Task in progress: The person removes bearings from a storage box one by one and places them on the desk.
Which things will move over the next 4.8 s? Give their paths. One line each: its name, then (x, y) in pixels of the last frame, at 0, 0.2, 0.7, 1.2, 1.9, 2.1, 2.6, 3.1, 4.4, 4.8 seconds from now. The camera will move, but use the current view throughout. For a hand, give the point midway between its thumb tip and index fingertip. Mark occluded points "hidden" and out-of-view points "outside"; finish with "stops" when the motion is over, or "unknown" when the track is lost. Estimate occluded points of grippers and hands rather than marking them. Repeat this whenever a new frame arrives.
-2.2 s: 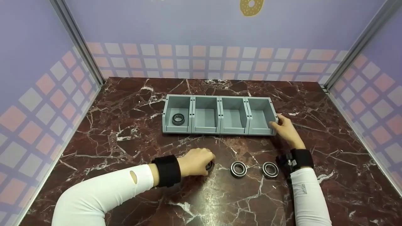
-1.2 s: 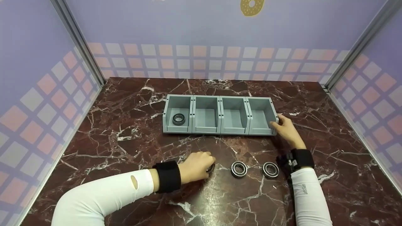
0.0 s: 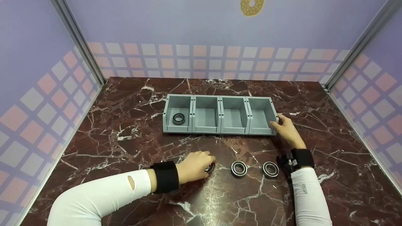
left hand: (206, 166) (206, 164) (204, 158) (202, 150) (194, 134) (193, 131) (188, 124) (186, 118) (183, 114) (182, 113)

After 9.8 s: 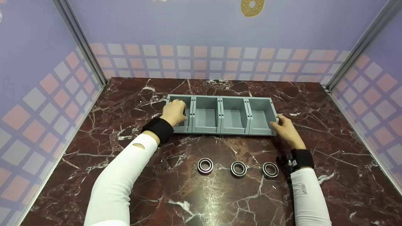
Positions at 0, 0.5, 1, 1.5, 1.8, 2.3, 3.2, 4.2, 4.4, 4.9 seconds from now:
black and silver ball bearing: (183, 111) (181, 111) (180, 112) (179, 116) (178, 120) (177, 129) (175, 146) (177, 162) (177, 164) (177, 166)
left hand: (183, 112) (181, 111) (180, 112) (179, 116) (179, 120) (178, 129) (175, 147) (176, 162) (176, 164) (177, 165)

